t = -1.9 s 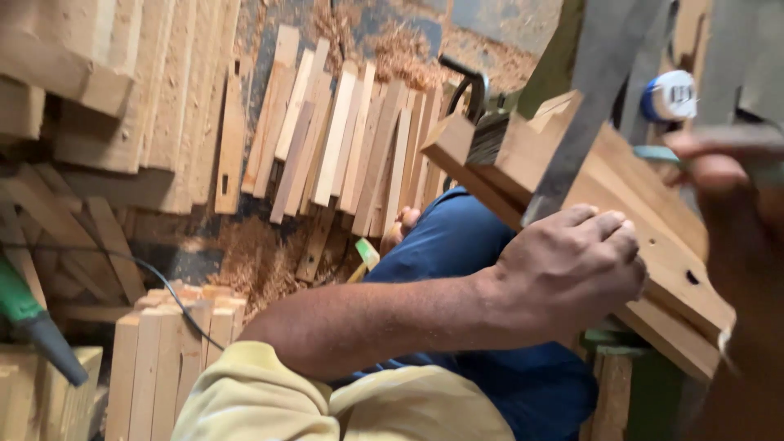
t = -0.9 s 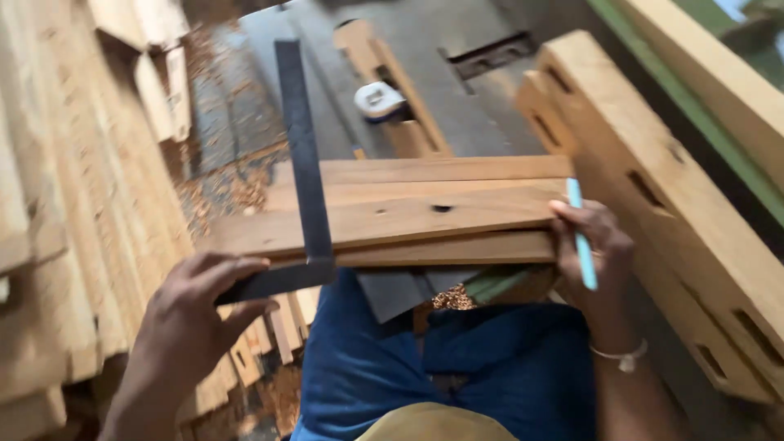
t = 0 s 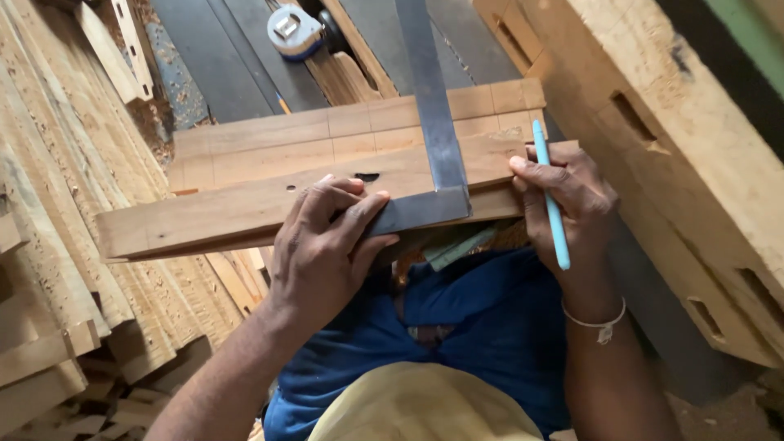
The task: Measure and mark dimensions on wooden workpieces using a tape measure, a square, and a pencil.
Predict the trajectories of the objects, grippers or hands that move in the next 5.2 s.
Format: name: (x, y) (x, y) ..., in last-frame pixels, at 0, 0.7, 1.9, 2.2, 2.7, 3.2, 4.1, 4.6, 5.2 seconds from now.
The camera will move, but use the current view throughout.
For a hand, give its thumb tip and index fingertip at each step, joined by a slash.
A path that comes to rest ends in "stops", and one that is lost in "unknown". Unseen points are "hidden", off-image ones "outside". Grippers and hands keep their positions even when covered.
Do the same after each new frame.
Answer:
steel try square: (441, 141) (443, 140) (442, 137) (441, 137) (439, 134) (441, 138) (443, 133) (445, 143) (216, 260)
light blue pen: (550, 196) (547, 190) (552, 157) (544, 200) (558, 85) (585, 180) (526, 167) (493, 61) (607, 179)
left hand: (395, 240)/(381, 194) (395, 234)/(381, 187) (394, 236)/(380, 191) (394, 238)/(381, 191) (390, 240)/(379, 195) (393, 241)/(384, 196) (397, 239)/(386, 195) (395, 244)/(385, 199) (323, 324)/(305, 306)
right hand: (514, 172)/(514, 160) (509, 169)/(513, 153) (501, 148)/(502, 132) (485, 193)/(486, 184) (502, 93)/(498, 99) (538, 164)/(533, 147) (486, 162)/(484, 140) (459, 95)/(469, 114) (559, 142)/(552, 131)

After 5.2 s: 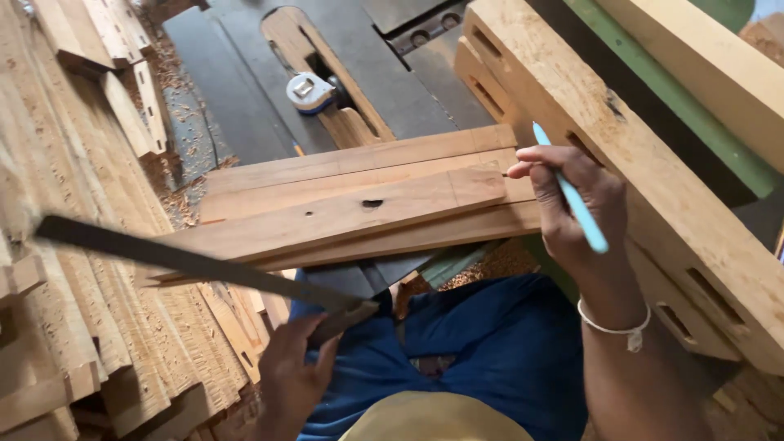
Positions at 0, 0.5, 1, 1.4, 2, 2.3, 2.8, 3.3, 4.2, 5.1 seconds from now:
steel try square: (239, 276) (291, 408) (310, 376) (312, 365) (325, 351) (326, 353) (331, 362) (321, 372) (353, 203) (362, 203)
light blue pen: (570, 187) (476, 200) (368, 248) (457, 202) (619, 246) (625, 281) (658, 276) (482, 212) (451, 201) (452, 197)
wooden batten with two dark knot holes: (328, 218) (348, 221) (337, 225) (353, 187) (627, 144) (679, 190) (416, 114) (370, 206) (383, 211) (383, 211)
left hand: (333, 337)/(317, 319) (353, 355)/(342, 342) (345, 353)/(336, 341) (346, 350)/(338, 337) (350, 352)/(340, 340) (351, 352)/(342, 339) (355, 360)/(348, 343) (346, 362)/(340, 347) (326, 283)/(315, 245) (332, 272)/(316, 233)
right hand: (530, 161)/(524, 153) (440, 219)/(450, 173) (354, 269)/(345, 217) (410, 227)/(436, 175) (667, 227)/(549, 217) (683, 281)/(559, 270) (561, 276)/(624, 217) (431, 242)/(458, 188) (420, 194)/(420, 172) (422, 193)/(426, 167)

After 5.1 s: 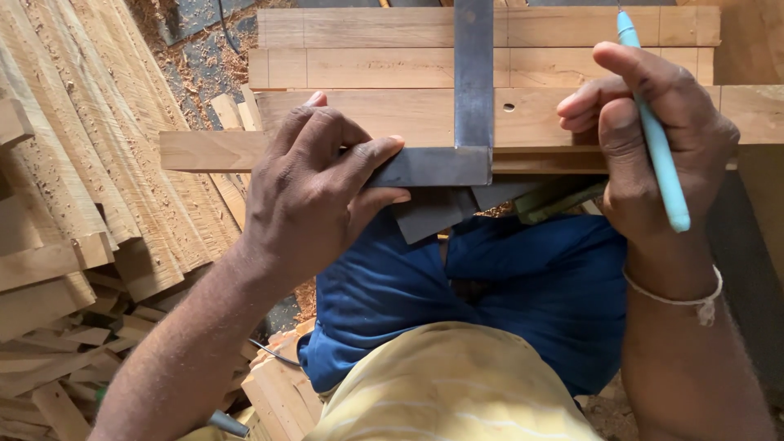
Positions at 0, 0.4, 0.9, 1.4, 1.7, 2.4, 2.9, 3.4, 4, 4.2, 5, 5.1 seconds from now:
steel try square: (473, 104) (471, 103) (472, 104) (461, 94) (463, 93) (466, 94) (461, 90) (454, 90) (454, 90) (454, 90) (512, 90) (512, 89)
light blue pen: (652, 120) (663, 127) (601, 200) (668, 71) (649, 144) (628, 145) (587, 190) (626, 153) (633, 142) (641, 143) (685, 124) (685, 123)
left hand: (407, 200)/(394, 140) (406, 201)/(392, 141) (407, 204)/(394, 146) (397, 207)/(386, 152) (398, 206)/(387, 151) (400, 208)/(387, 151) (397, 207)/(383, 153) (390, 209)/(379, 155) (389, 210)/(377, 156) (389, 212)/(377, 158) (434, 200)/(428, 144) (434, 200)/(428, 143)
right hand: (607, 105)/(604, 60) (593, 108)/(573, 85) (521, 162)/(522, 159) (560, 63)/(564, 77) (556, 131)/(559, 118) (546, 129)/(549, 111) (516, 180)/(510, 172) (540, 143)/(539, 136) (544, 129)/(542, 122) (553, 125)/(553, 122) (590, 104)/(592, 99) (590, 101)/(592, 100)

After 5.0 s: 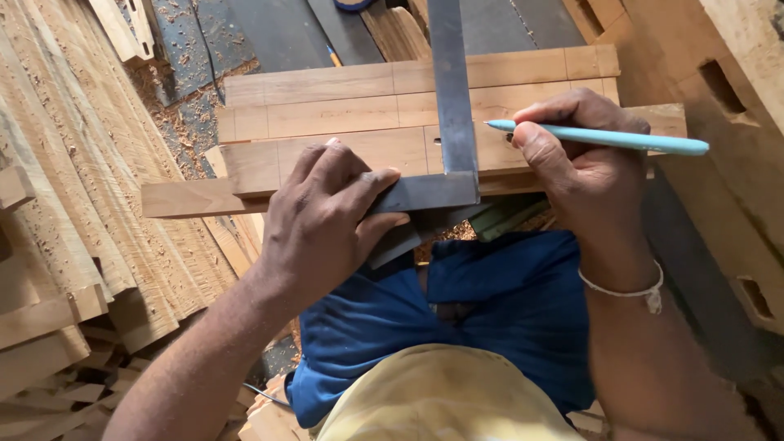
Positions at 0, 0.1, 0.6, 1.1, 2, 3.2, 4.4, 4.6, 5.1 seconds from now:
steel try square: (454, 123) (454, 122) (455, 122) (452, 121) (455, 119) (323, 100) (282, 10) outside (281, 24)
light blue pen: (598, 136) (597, 135) (592, 137) (580, 139) (539, 147) (548, 159) (555, 28) (603, 75) (528, 159)
white and blue tape measure: (352, 4) (352, 4) (352, 4) (352, 4) (352, 4) (352, 4) (483, 62) (521, 95) (427, 185)
left hand: (402, 222)/(390, 173) (402, 221)/(390, 173) (403, 220)/(389, 172) (403, 221)/(388, 173) (403, 223)/(391, 176) (322, 226)/(290, 211) (265, 78)/(246, 43) (284, 78)/(268, 41) (471, 238)/(461, 117)
right hand: (521, 127)/(522, 123) (520, 125)/(522, 123) (515, 125)/(517, 127) (508, 127)/(510, 117) (498, 144)/(495, 125) (522, 180)/(537, 127) (466, 114)/(481, 34) (507, 148)/(525, 75) (470, 209)/(469, 170)

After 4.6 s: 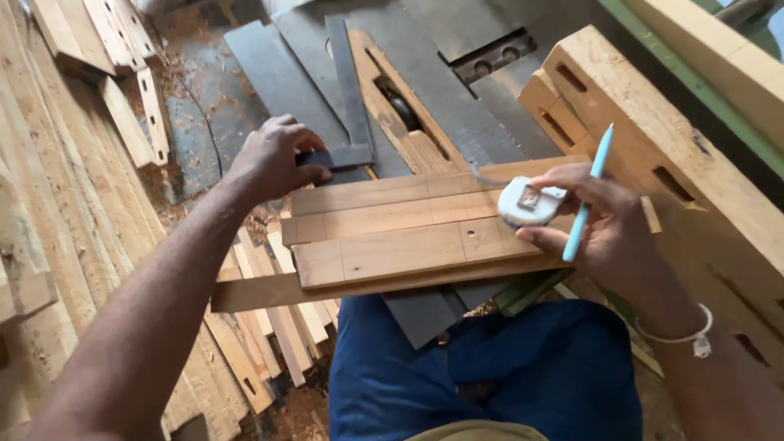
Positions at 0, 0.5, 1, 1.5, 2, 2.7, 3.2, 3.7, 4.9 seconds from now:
steel try square: (353, 120) (338, 140) stops
light blue pen: (589, 192) (541, 251) (560, 199) (545, 197) (535, 193) (539, 196) (533, 194) (534, 193) (544, 203)
white and blue tape measure: (529, 202) (459, 274) (308, 238) (283, 256) (281, 254) (285, 260) (282, 257) (284, 256) (289, 248)
left hand: (327, 175)/(317, 147) (508, 314)/(491, 220) (356, 229)/(350, 217) (319, 230)/(303, 228) (314, 231)/(301, 231) stops
right hand: (521, 241)/(531, 189) (497, 289)/(495, 258) (508, 224)/(512, 212) (496, 211)/(505, 205) (489, 211)/(498, 208) (492, 214)/(500, 206) (488, 212)/(494, 203) (488, 212)/(494, 203) (508, 218)/(513, 208)

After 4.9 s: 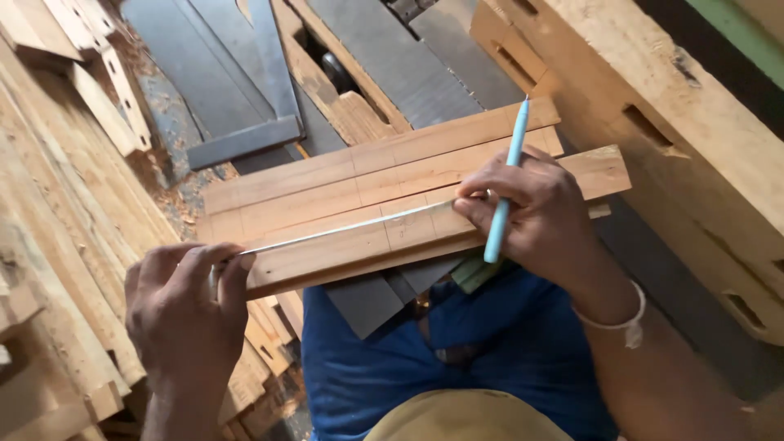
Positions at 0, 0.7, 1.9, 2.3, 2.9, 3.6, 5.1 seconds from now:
light blue pen: (507, 179) (629, 346) hidden (486, 361) (468, 390) (479, 390) (518, 397)
white and blue tape measure: (217, 276) hidden (330, 149) stops
wooden batten with two dark knot holes: (416, 227) (416, 227) (370, 244) (395, 277) (367, 298) (372, 297) (416, 281)
pale wooden batten with pencil lines: hidden outside hidden (344, 252) (311, 302) (323, 296) (284, 305)
left hand: (247, 254)/(232, 247) (400, 145)/(398, 85) (388, 384)/(361, 300) (366, 388)/(357, 318) (307, 340)/(370, 315) (313, 335)/(374, 315) (322, 370)/(366, 342)
right hand: (466, 203)/(472, 189) (572, 350)/(587, 322) unknown

